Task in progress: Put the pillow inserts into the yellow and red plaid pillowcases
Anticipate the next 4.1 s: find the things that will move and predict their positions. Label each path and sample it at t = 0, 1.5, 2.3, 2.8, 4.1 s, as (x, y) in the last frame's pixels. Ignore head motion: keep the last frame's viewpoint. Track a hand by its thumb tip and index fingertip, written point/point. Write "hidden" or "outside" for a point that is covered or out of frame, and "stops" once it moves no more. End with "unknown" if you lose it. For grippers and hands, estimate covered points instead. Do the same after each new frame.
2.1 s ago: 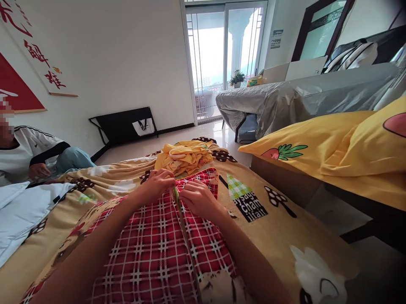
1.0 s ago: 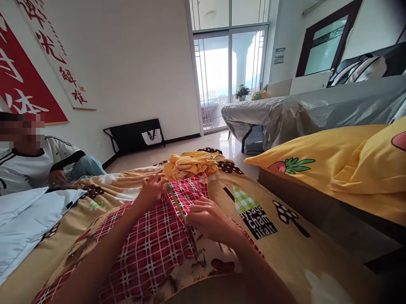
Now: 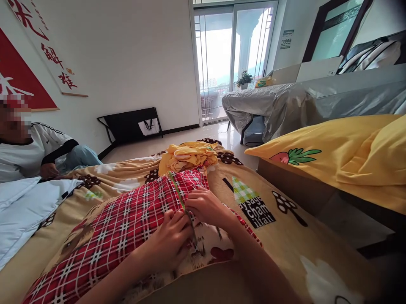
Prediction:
left hand: (186, 242)/(192, 238) (194, 268)/(198, 260) (186, 207)/(190, 209) (183, 201)/(186, 207) (123, 214)/(123, 199)
right hand: (186, 207)/(190, 213) (186, 206)/(193, 212) (186, 207)/(186, 209) (189, 217)/(194, 225) (183, 240)/(195, 234)

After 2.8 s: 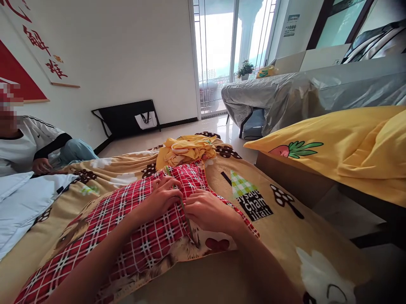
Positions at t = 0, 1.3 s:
left hand: (180, 196)/(183, 202) (118, 209)/(118, 194)
right hand: (186, 212)/(192, 220) (181, 234)/(192, 228)

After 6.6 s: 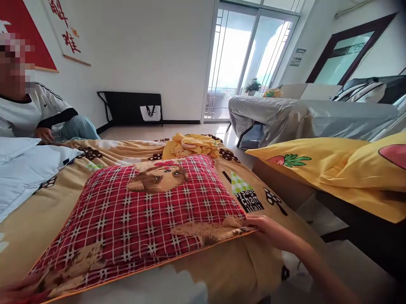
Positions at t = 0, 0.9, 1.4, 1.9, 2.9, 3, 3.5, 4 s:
red plaid pillow with bear print: hidden (155, 218) (149, 220) (159, 208) (157, 224) (156, 222) (155, 221) (157, 218)

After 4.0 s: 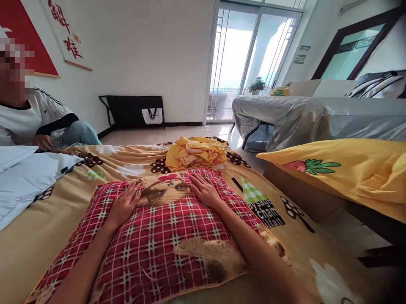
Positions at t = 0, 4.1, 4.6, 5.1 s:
left hand: (141, 193)/(143, 184) (174, 220)/(174, 214) unknown

